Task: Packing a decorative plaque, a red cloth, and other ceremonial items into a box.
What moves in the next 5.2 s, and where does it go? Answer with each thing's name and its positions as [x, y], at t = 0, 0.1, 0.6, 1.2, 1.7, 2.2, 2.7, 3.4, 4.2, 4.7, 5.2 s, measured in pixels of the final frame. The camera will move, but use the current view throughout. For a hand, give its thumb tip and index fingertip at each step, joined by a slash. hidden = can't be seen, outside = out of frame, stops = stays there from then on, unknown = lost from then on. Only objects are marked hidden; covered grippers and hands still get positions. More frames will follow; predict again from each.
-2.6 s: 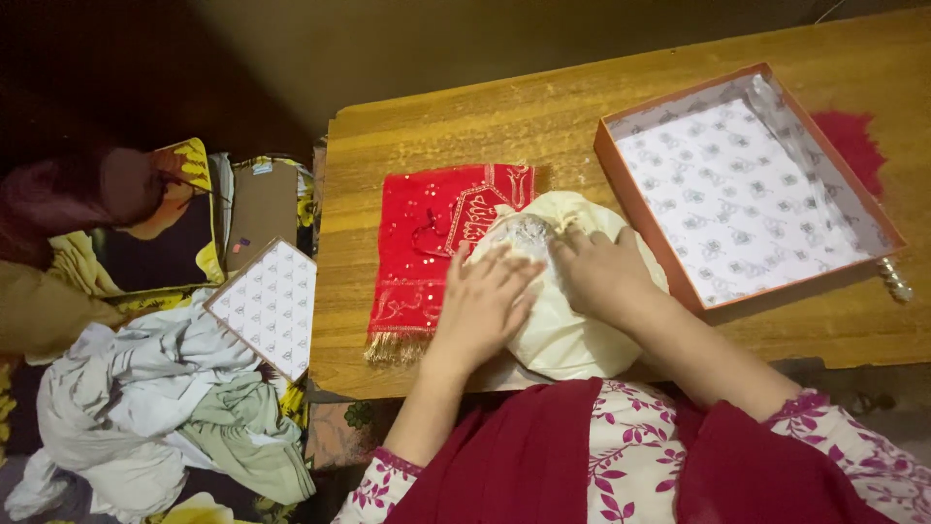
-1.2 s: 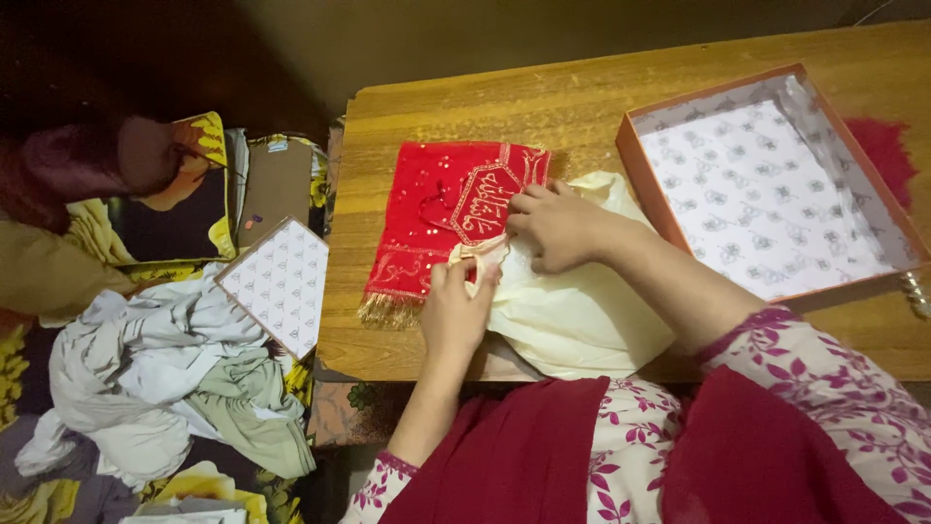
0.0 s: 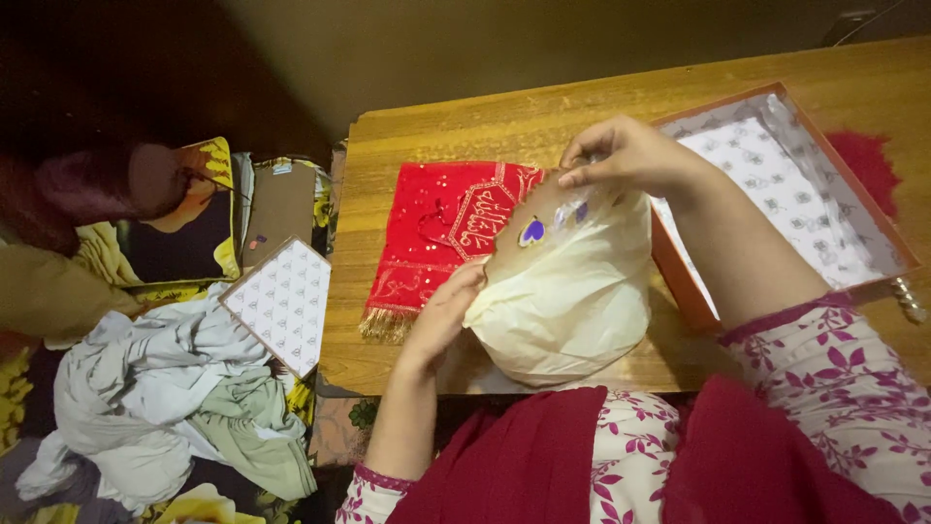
round scalloped resin plaque with gold lettering: [564, 256] [562, 253] [556, 229] [542, 158] [531, 134] [525, 184] [519, 205] [540, 205] [556, 208] [559, 215] [562, 212]
cream plastic bag: [564, 303] [558, 305] [573, 308] [577, 316] [568, 327] [568, 327] [568, 327] [566, 341] [588, 342] stops
clear bubble wrap: [589, 215] [586, 212] [578, 216] [568, 228] [566, 231] [562, 254] [539, 266] [538, 288] hidden hidden hidden
left hand: [478, 285]/[497, 272] [469, 280]/[489, 266] [485, 304]/[486, 293] [496, 305]/[467, 264] [505, 254]/[479, 232] [483, 254]/[480, 240] [481, 265]/[469, 241] [505, 273]/[490, 246] [511, 273]/[506, 257] [506, 265]/[503, 243] [517, 275]/[507, 244]
right hand: [567, 187]/[564, 179] [570, 181]/[570, 173] [595, 153]/[595, 152] [632, 136]/[617, 138] [630, 141]/[600, 134] [599, 209]/[591, 184] [575, 251]/[575, 222] [551, 289]/[560, 290] [636, 268]/[642, 236] [615, 265]/[631, 243] [618, 273]/[628, 246]

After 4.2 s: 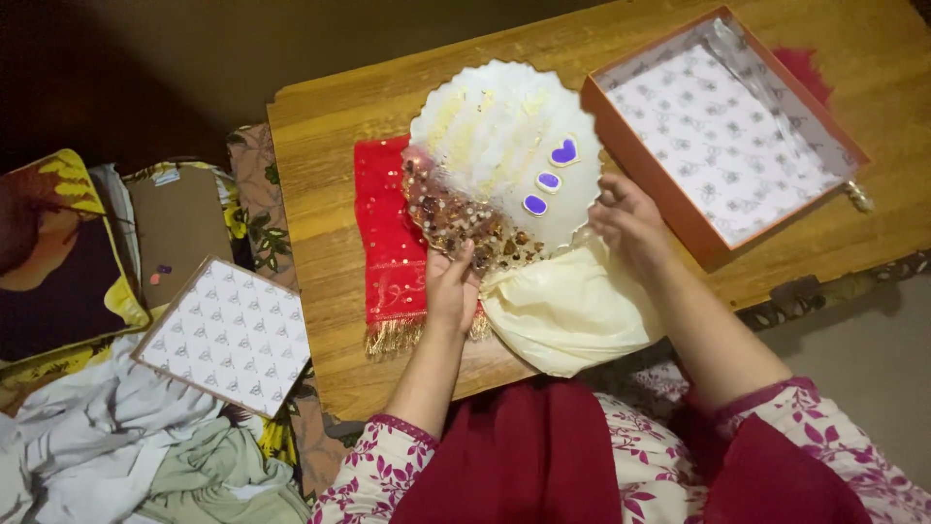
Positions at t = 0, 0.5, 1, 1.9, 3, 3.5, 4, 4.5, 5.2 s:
round scalloped resin plaque with gold lettering: [502, 167] [505, 175] [509, 171] [477, 115] [477, 128] [483, 137] [497, 135] [486, 144] [484, 145]
left hand: [469, 245]/[458, 230] [462, 238]/[451, 215] [477, 246]/[456, 216] [472, 254]/[456, 209] [478, 235]/[470, 225] [483, 240]/[477, 222] [494, 239]/[487, 225] [489, 232]/[487, 217] [485, 244]/[476, 221]
right hand: [595, 212]/[591, 179] [571, 214]/[579, 190] [576, 221]/[577, 192] [533, 197]/[527, 178] [529, 203]/[534, 192] [538, 209]/[546, 200] [553, 210]/[551, 189] [568, 199]/[574, 196] [428, 214]/[405, 153]

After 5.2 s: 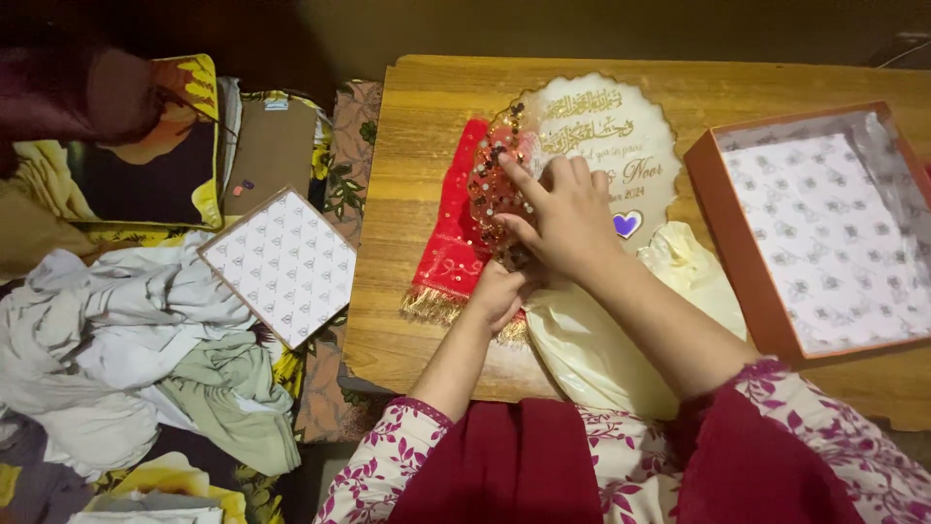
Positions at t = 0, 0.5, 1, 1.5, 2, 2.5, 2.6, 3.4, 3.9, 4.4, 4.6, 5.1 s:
left hand: [540, 265]/[540, 241] [537, 265]/[538, 239] [538, 267]/[538, 238] [539, 266]/[540, 240] [541, 267]/[543, 241] [539, 269]/[540, 242] [540, 269]/[540, 242] [540, 267]/[538, 237] [539, 267]/[539, 237] [539, 266]/[540, 237] [537, 267]/[539, 236] [536, 264]/[531, 259]
right hand: [501, 222]/[502, 160] [494, 224]/[495, 169] [499, 221]/[497, 172] [501, 221]/[505, 160] [500, 218]/[499, 167] [500, 217]/[495, 153] [499, 218]/[495, 156] [507, 225]/[495, 172] [511, 224]/[500, 172] [512, 221]/[506, 168] [516, 221]/[510, 165] [507, 249]/[503, 194]

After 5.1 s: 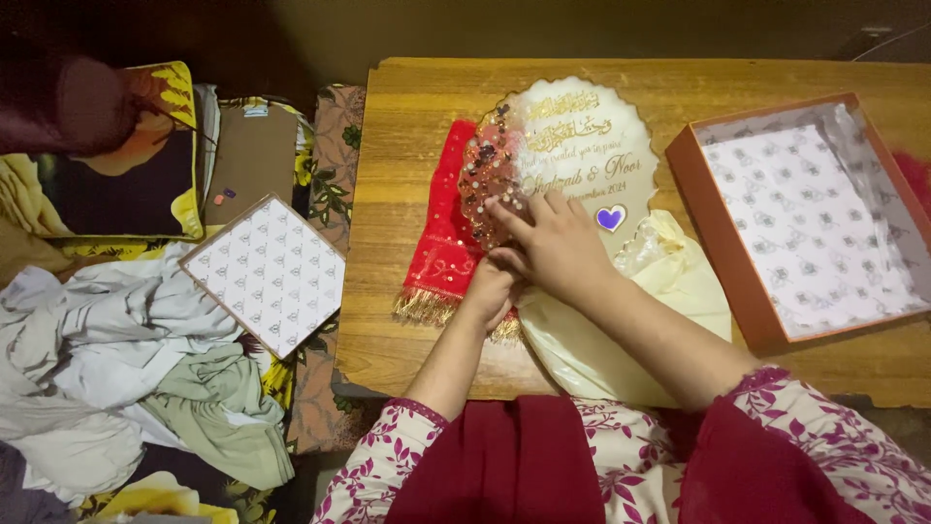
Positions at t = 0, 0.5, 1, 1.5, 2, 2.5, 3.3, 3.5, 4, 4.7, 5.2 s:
round scalloped resin plaque with gold lettering: [559, 173] [559, 172] [555, 177] [597, 152] [511, 250] [510, 242] [511, 238] [510, 234] [506, 236] [501, 240] [508, 251]
left hand: [527, 269]/[521, 264] [530, 261]/[532, 244] [527, 261]/[532, 244] [496, 234]/[533, 204] [460, 232]/[512, 210] [453, 243]/[501, 219] unknown
right hand: [498, 255]/[491, 201] [536, 260]/[534, 213] [628, 228]/[667, 190] [626, 241]/[621, 227] [559, 296]/[544, 281] [547, 311]/[527, 283] [545, 298]/[527, 275] [545, 295]/[527, 271] [538, 295]/[523, 271] [543, 296]/[521, 275] [546, 309]/[533, 282]

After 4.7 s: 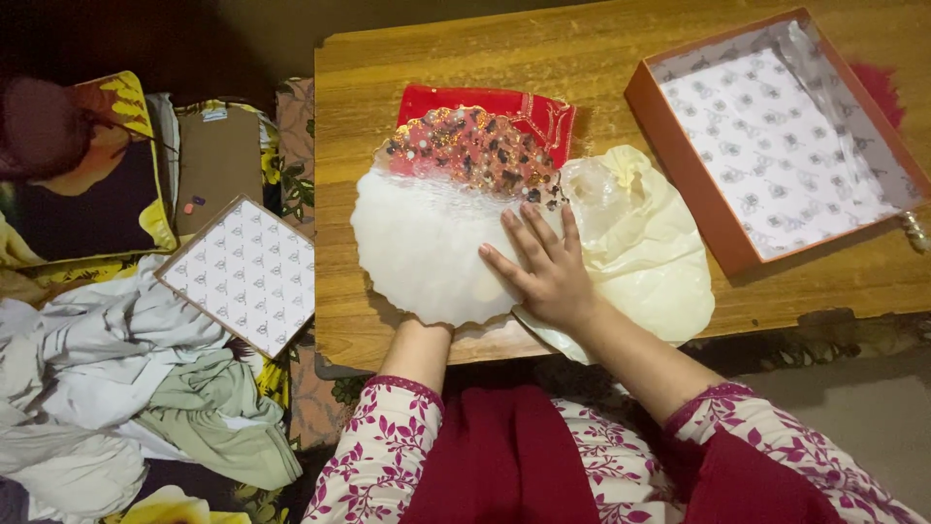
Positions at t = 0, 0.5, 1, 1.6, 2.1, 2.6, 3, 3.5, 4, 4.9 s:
round scalloped resin plaque with gold lettering: [458, 215] [465, 225] [476, 167] [527, 148] [533, 154] [527, 162] [525, 161] [521, 161] stops
right hand: [507, 265]/[482, 247] [512, 278]/[493, 253] [541, 237]/[517, 190] [575, 208]/[553, 185] [576, 217]/[554, 195] [579, 232]/[559, 210] [581, 233]/[553, 198] [570, 236]/[548, 196] [567, 235]/[549, 199] [561, 231]/[569, 187]

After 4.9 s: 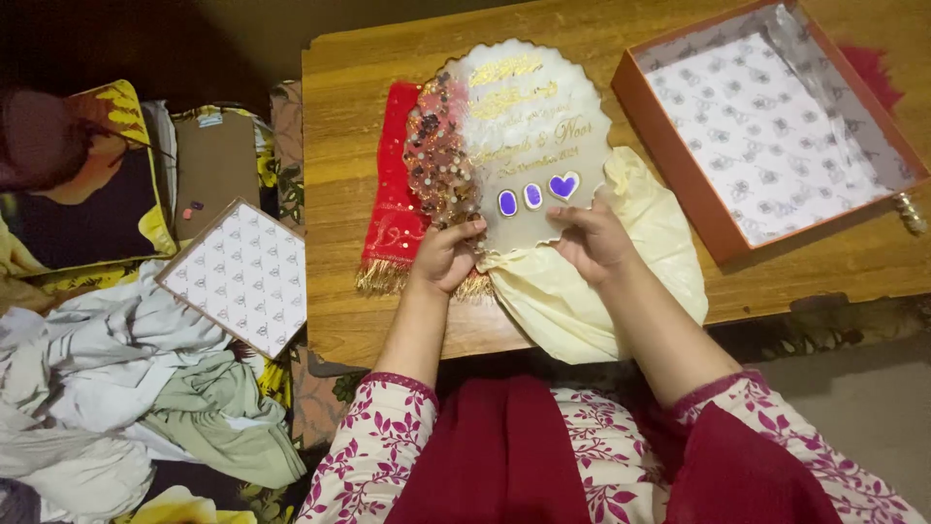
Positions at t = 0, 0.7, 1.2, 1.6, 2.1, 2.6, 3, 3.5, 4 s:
right hand: [554, 215]/[561, 170] [547, 201]/[584, 166] [579, 190]/[587, 173] [563, 194]/[585, 171] [562, 192]/[584, 173] [559, 194]/[582, 177] [568, 195]/[585, 174] [579, 189]/[584, 178] [571, 206]/[590, 174]

